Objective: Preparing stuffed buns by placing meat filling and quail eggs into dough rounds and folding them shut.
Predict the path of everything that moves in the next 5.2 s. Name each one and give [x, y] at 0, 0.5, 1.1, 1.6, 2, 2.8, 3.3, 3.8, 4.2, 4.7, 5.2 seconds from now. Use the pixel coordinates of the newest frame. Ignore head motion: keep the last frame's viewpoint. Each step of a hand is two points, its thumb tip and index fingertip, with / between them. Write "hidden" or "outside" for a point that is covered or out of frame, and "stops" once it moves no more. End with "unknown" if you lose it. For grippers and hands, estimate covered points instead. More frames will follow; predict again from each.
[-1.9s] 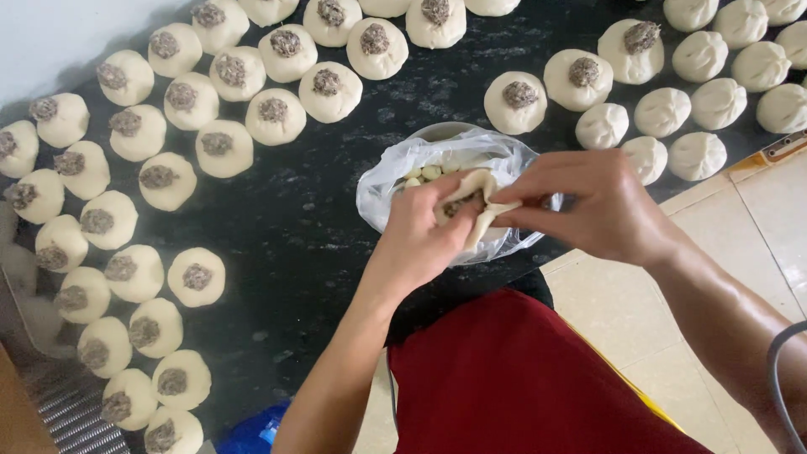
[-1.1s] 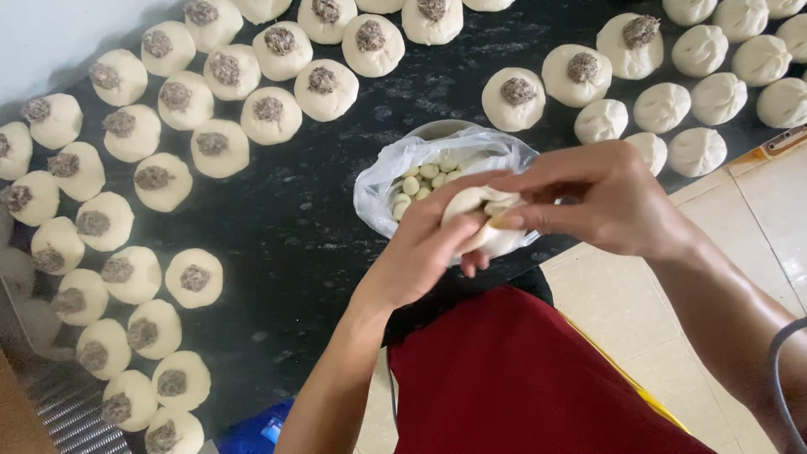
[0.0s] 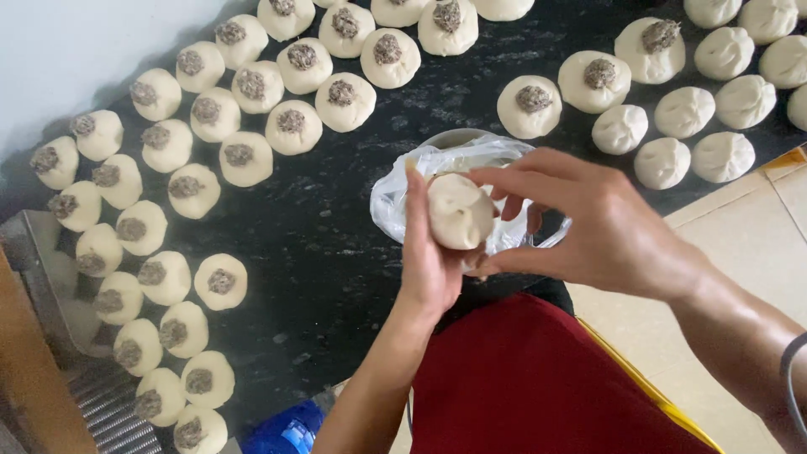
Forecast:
pleated stuffed bun: [459, 212] [497, 204] [625, 125] [615, 71] outside [608, 10] stops
dough round with meat filling: hidden hidden outside outside outside [337, 163] [386, 226] [425, 204] [441, 200] [464, 226] [480, 227]
left hand: [407, 179]/[477, 182] [443, 148]/[529, 145] outside outside outside [310, 145]/[324, 121] [343, 227]/[366, 204] [416, 214]/[419, 189] [429, 205]/[431, 182] [461, 221]/[465, 194] [476, 224]/[484, 204]
right hand: [491, 264]/[473, 178] [537, 215]/[534, 200] [661, 97]/[665, 98] [660, 28]/[655, 31] outside [476, 195]/[460, 185] [438, 223]/[431, 195] [471, 240]/[456, 209] [485, 227]/[491, 193] [508, 229]/[501, 186] [507, 232]/[503, 199]

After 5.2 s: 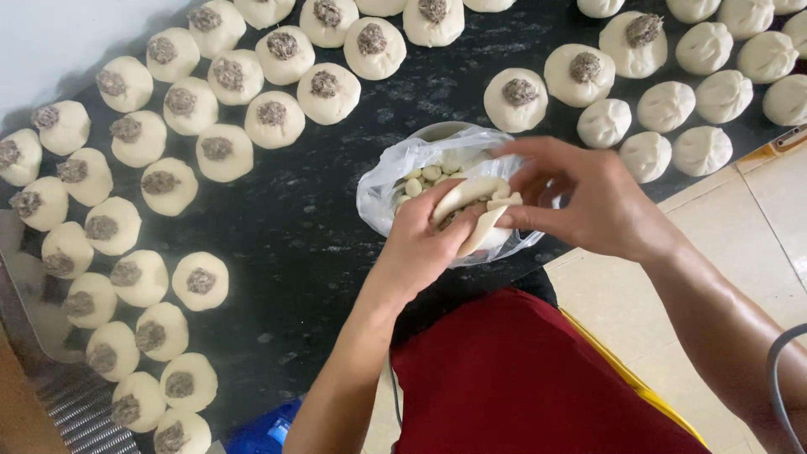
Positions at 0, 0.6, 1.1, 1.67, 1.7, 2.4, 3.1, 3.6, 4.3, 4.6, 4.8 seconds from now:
dough round with meat filling: [477, 213] [485, 217] [499, 210] [489, 216] [489, 219] [489, 195] [632, 121] [686, 126] [726, 77] [680, 4] [655, 14]
dough round with meat filling: [633, 44] [633, 44] [633, 44] [633, 44] [633, 44] [633, 44] [633, 44] [619, 60] [696, 18] [530, 41] [397, 117]
left hand: [476, 209]/[484, 188] [484, 216]/[494, 187] [474, 205]/[504, 177] [478, 205]/[494, 172] [479, 208]/[497, 175] [444, 156]/[495, 158] [593, 20]/[578, 27] [675, 1]/[649, 13] [683, 46]/outside outside [379, 83]/[396, 74]
right hand: [509, 217]/[505, 182] [514, 219]/[504, 184] [524, 216]/[509, 178] [517, 225]/[507, 206] [521, 225]/[510, 206] [510, 233]/[505, 165] [652, 136]/[652, 121] [697, 134]/[694, 128] [751, 84]/[746, 87] outside [650, 15]/outside

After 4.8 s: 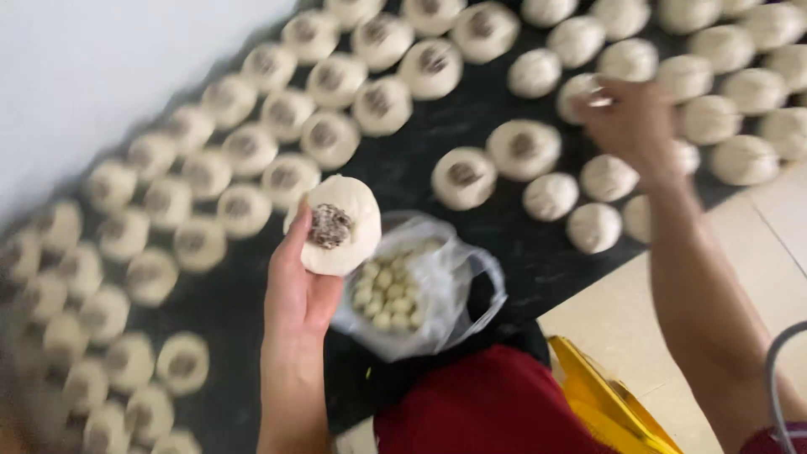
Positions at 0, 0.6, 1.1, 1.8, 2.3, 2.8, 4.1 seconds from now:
dough round with meat filling: [334, 224] [284, 349] [327, 322] [345, 310] [377, 330] [398, 332] [413, 338]
peeled quail egg: hidden hidden [321, 344] [333, 312] [368, 327] hidden hidden
left hand: [303, 211]/[325, 192] [243, 347]/[267, 318] [307, 332]/[326, 299] [320, 327]/[338, 288] [362, 334]/[369, 295] [396, 325]/[416, 299] [389, 342]/[422, 303]
right hand: [574, 101]/[590, 81] [368, 294]/[360, 277] [330, 356]/[324, 325] [397, 336]/[379, 318] [418, 334]/[411, 295] [425, 341]/[411, 307] [433, 347]/[415, 297]

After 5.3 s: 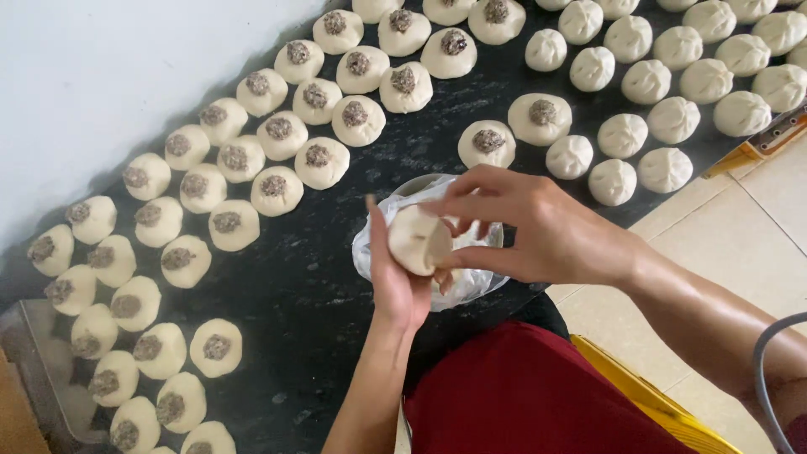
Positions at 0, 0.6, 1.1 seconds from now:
dough round with meat filling: [419, 238] [437, 237] [556, 181]
left hand: [371, 206]/[444, 211] [438, 214]/[455, 204] [439, 196]/[462, 189]
right hand: [454, 274]/[437, 227] [454, 258]/[446, 233] [578, 181]/[581, 169]

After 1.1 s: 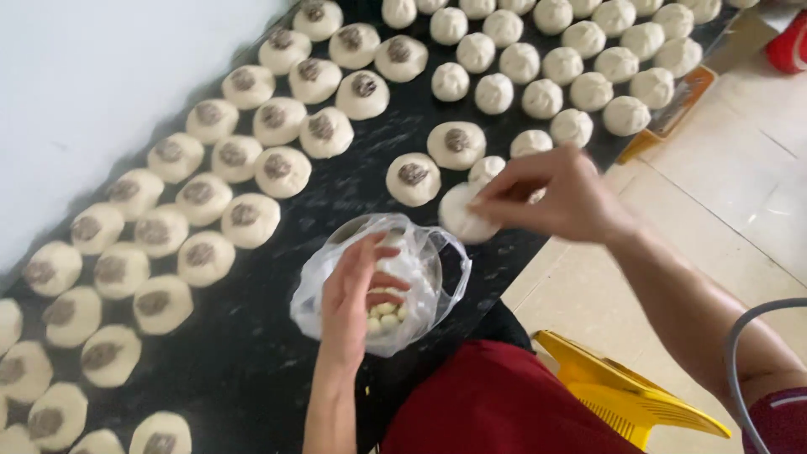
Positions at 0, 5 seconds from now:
dough round with meat filling: [468, 212] [418, 107]
left hand: [357, 249]/[384, 233] [390, 148]/[382, 151]

